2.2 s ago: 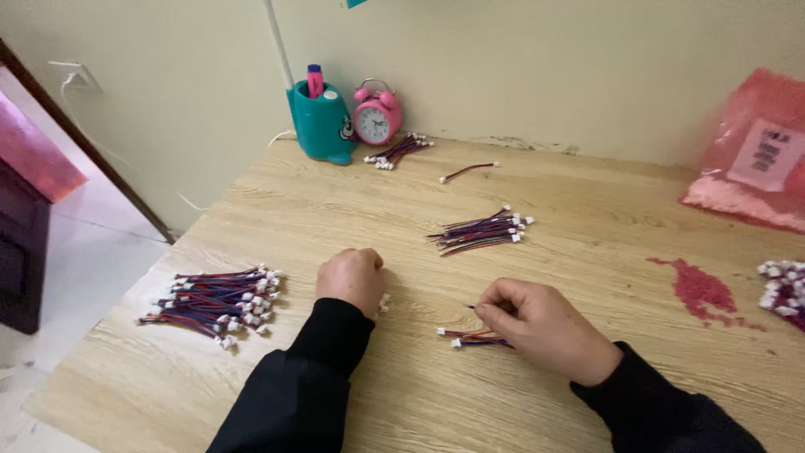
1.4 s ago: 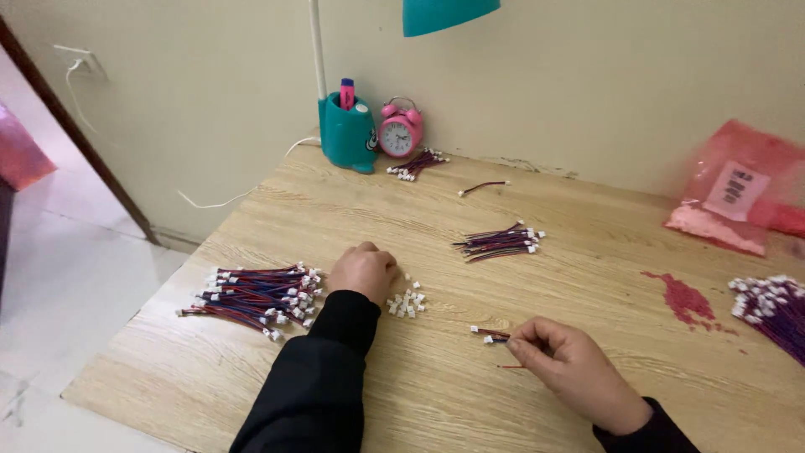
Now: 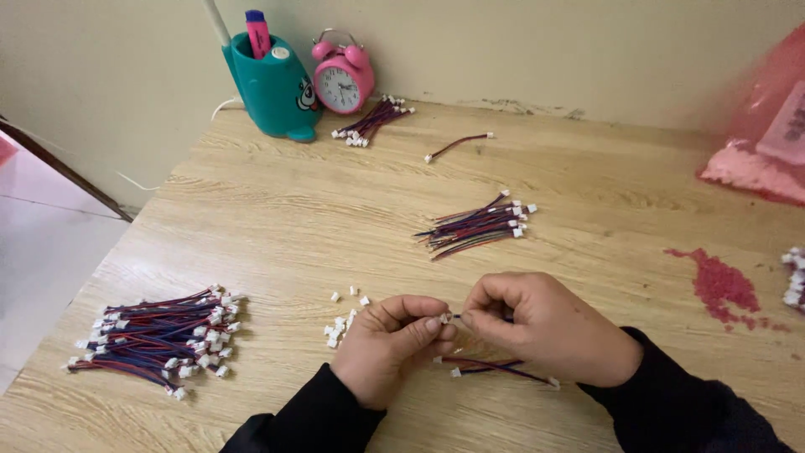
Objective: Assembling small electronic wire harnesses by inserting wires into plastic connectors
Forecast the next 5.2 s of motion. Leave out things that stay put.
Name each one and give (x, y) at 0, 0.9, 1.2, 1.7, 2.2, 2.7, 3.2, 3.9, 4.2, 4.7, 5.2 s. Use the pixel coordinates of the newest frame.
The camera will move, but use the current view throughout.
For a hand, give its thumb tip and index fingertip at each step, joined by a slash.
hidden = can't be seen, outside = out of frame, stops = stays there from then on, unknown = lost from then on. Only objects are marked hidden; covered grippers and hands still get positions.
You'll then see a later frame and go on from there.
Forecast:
red, blue and black wire harness: (475, 320) (485, 322) (484, 324) (484, 305) (482, 311) (458, 312) (455, 306) (453, 307) (455, 308) (456, 307) (469, 310)
small white plastic connector: (445, 318) (439, 326) (437, 326) (445, 307) (447, 312) (440, 309) (435, 306) (436, 309) (437, 310) (434, 308) (441, 313)
left hand: (435, 323)/(438, 312) (427, 332)/(431, 318) (431, 333)/(431, 307) (436, 311)/(434, 289) (439, 318)/(436, 293) (438, 310)/(434, 287) (429, 307)/(425, 289) (432, 312)/(429, 291) (433, 313)/(432, 291) (428, 311)/(429, 292) (437, 316)/(438, 300)
right hand: (464, 318)/(476, 331) (459, 325)/(469, 336) (459, 327)/(471, 335) (470, 310)/(474, 317) (467, 313)/(474, 322) (452, 310)/(454, 316) (453, 317)/(462, 321) (464, 310)/(470, 315) stops

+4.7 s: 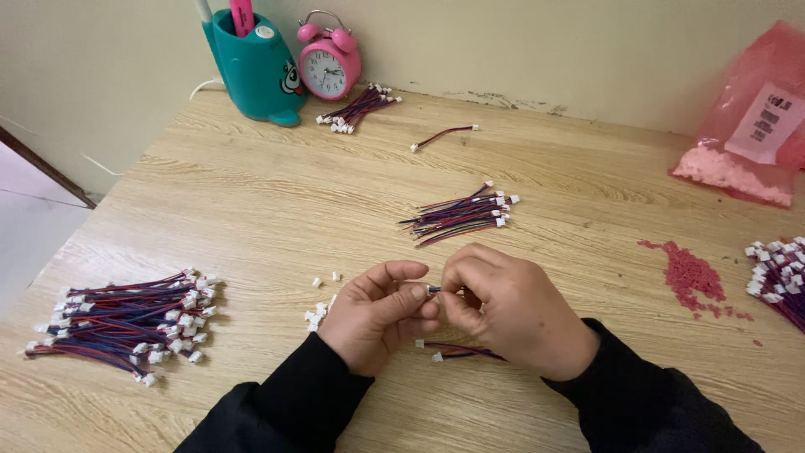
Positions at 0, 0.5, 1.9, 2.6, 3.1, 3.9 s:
red, blue and black wire harness: (450, 291) (464, 295) (478, 343) stops
small white plastic connector: (426, 289) (434, 295) (428, 343) stops
red, blue and black wire harness: hidden hidden (456, 166) (452, 259) (426, 265) (425, 263)
left hand: (420, 293)/(422, 273) (429, 299)/(432, 282) (416, 285)/(421, 256) (397, 270)/(400, 284) (406, 265)/(410, 261) (404, 264)/(404, 269)
right hand: (452, 292)/(456, 299) (450, 293)/(459, 297) (497, 173)/(500, 169) (510, 254)/(503, 251) (420, 271)/(426, 273) (426, 270)/(429, 279)

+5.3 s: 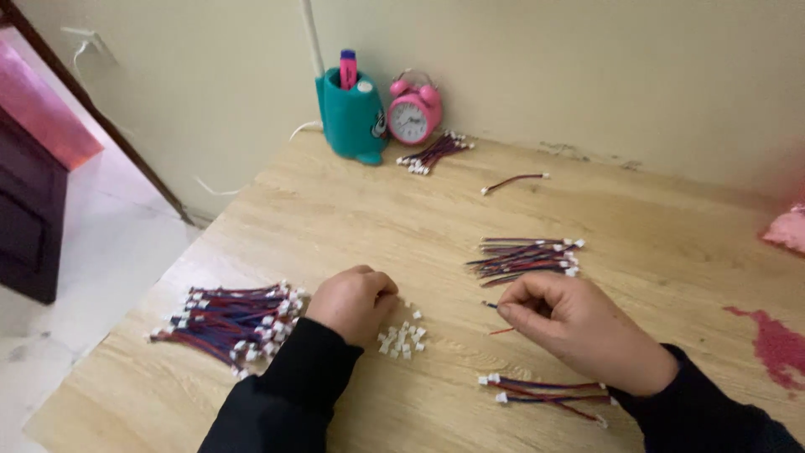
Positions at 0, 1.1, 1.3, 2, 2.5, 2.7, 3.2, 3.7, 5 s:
red, blue and black wire harness: (506, 310) (527, 318) (527, 318) (522, 318) stops
left hand: (391, 298)/(392, 295) (476, 314)/(488, 305) (475, 313)/(487, 307) (482, 317)/(487, 319) (484, 317)/(481, 322) (484, 317)/(482, 321) (467, 304)/(481, 304) (472, 309)/(481, 311) (480, 309)/(482, 324)
right hand: (503, 309)/(505, 321) (519, 317)/(522, 332) (516, 317)/(520, 331) (515, 318)/(521, 330) (507, 320)/(513, 330) (502, 317)/(514, 331) (506, 316)/(509, 327) stops

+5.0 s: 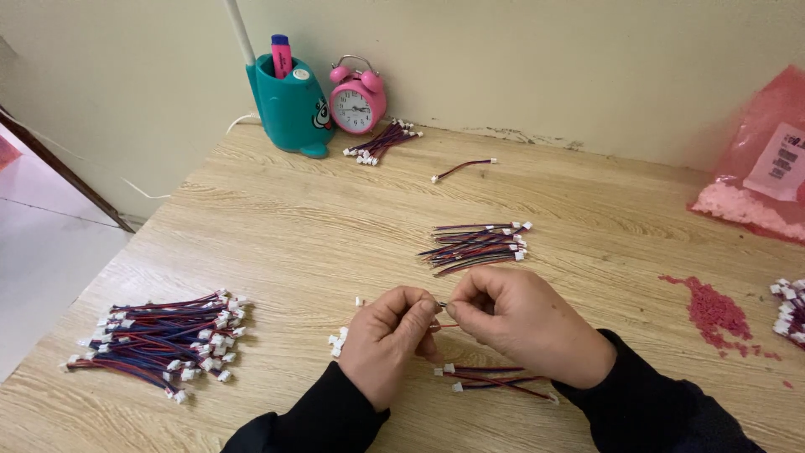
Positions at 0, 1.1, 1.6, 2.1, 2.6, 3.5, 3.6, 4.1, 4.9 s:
red, blue and black wire harness: (468, 306) (466, 309) (469, 311) (473, 314) (473, 317) (457, 305) (456, 304) (456, 306) (444, 294)
small white plastic connector: (436, 305) (428, 307) (434, 311) (435, 314) (436, 315) (429, 304) (430, 301) (431, 304) (421, 291)
left hand: (431, 301)/(434, 317) (419, 297)/(429, 300) (424, 301)/(436, 306) (431, 306)/(434, 310) (431, 305)/(429, 317) (421, 294)/(431, 298) (420, 296)/(430, 292) (425, 302)/(428, 303) (413, 289)/(417, 291)
right hand: (451, 307)/(459, 317) (450, 308)/(461, 320) (453, 312)/(458, 324) (461, 316)/(464, 326) (459, 318)/(463, 328) (444, 308)/(449, 320) (447, 306)/(453, 320) (444, 308)/(454, 323) (438, 302)/(429, 291)

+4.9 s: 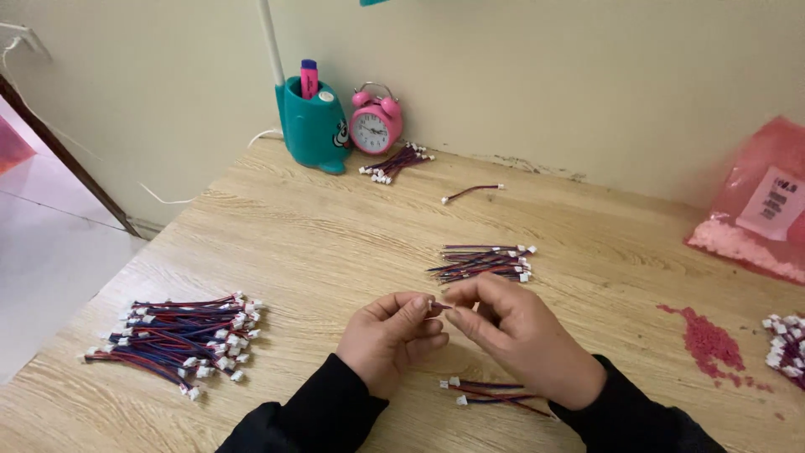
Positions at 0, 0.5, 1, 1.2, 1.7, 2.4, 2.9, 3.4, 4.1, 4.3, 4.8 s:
red, blue and black wire harness: (453, 308) (452, 313) (449, 313) (450, 315) (451, 318) (486, 372) stops
small white plastic connector: (431, 305) (431, 310) (432, 313) (433, 313) (435, 315) hidden hidden (437, 377) stops
left hand: (424, 302)/(427, 304) (426, 309)/(426, 296) (427, 311)/(426, 298) (427, 310)/(427, 299) (430, 314)/(429, 301) (458, 343)/(460, 351) (454, 342)/(460, 337) (453, 322)/(438, 280) (413, 304)/(415, 313) (418, 309)/(417, 322) (411, 295)/(416, 296)
right hand: (450, 314)/(441, 304) (460, 319)/(465, 323) (457, 317)/(463, 319) (456, 317)/(464, 322) (448, 319)/(455, 323) (523, 246)/(518, 242) (526, 254)/(524, 251) (481, 293)/(482, 291) (504, 276)/(503, 277) (479, 280)/(476, 262) (444, 292)/(454, 307)

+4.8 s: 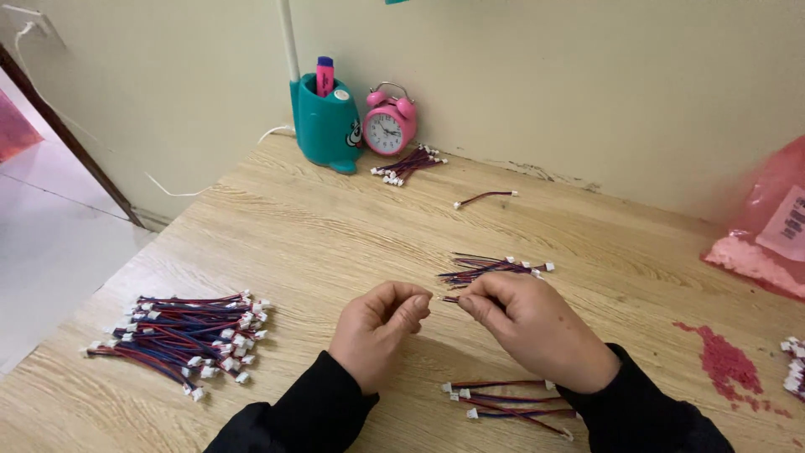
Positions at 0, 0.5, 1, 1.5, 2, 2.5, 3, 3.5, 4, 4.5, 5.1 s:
red, blue and black wire harness: (463, 301) (456, 306) (455, 307) (452, 310) (452, 317) (449, 320) (450, 318) (452, 313) (456, 315) (459, 315) (460, 320)
small white plastic connector: hidden hidden hidden hidden hidden hidden (418, 300) (426, 307) (428, 308) stops
left hand: (424, 301)/(429, 301) (430, 306)/(430, 310) (427, 304)/(429, 313) (429, 304)/(432, 314) (372, 311)/(375, 300) (386, 302)/(375, 305) (412, 296)/(425, 290) (416, 301)/(425, 301) (418, 304)/(426, 302) (421, 306)/(428, 301) (425, 309)/(428, 307)
right hand: (459, 299)/(469, 315) (456, 305)/(465, 322) (457, 304)/(450, 298) (451, 309)/(456, 325) (459, 322)/(457, 331) (448, 319)/(457, 336) (446, 318)/(455, 337) (449, 314)/(456, 329) (451, 316)/(460, 332) stops

